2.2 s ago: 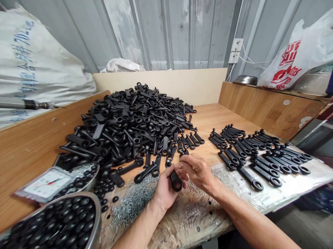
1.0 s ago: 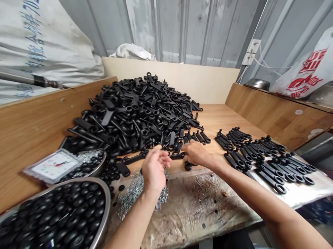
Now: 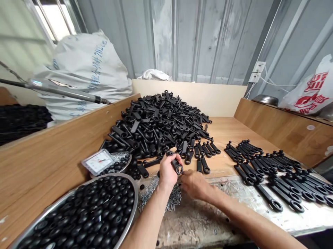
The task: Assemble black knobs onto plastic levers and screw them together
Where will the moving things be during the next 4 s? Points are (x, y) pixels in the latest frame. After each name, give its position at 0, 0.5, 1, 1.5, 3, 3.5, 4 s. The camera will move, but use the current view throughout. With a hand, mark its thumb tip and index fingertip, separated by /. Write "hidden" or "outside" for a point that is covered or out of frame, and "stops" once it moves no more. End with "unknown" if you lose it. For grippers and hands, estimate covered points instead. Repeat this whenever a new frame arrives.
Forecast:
black plastic lever with knob: (176, 165) (175, 163) (189, 170) (190, 172) (217, 141) (223, 146) (230, 148)
left hand: (177, 154)/(176, 152) (180, 151)/(180, 148) (196, 165)/(194, 166) (197, 167)/(196, 169) (189, 158)/(190, 158) (187, 157)/(190, 157) (182, 155)/(185, 155)
right hand: (185, 183)/(183, 183) (180, 185)/(180, 188) (198, 160)/(197, 162) (197, 161)/(196, 161) (218, 145)/(220, 145) (220, 148)/(222, 148) (232, 160)/(233, 154)

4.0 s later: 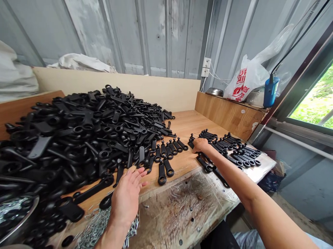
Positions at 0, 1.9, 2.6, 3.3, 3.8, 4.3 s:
pair of black plastic levers: hidden (140, 204) (130, 187) (138, 190) (133, 188) (168, 203)
right hand: (194, 153)/(195, 147) (149, 189)/(144, 187) (156, 195)/(156, 196) (152, 208)/(146, 209) (150, 210)/(151, 211) (190, 190)/(189, 191)

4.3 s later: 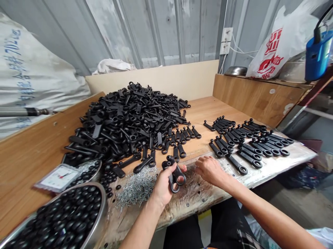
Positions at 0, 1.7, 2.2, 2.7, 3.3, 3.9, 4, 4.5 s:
pair of black plastic levers: (175, 175) outside (255, 184) (217, 158) (191, 150) (192, 149) (192, 147) (189, 147)
right hand: (197, 170)/(197, 170) outside (258, 196)/(252, 193) (218, 160)/(217, 162) (192, 151)/(193, 151) (194, 147)/(199, 152) (196, 147)/(200, 151) (195, 150)/(196, 151)

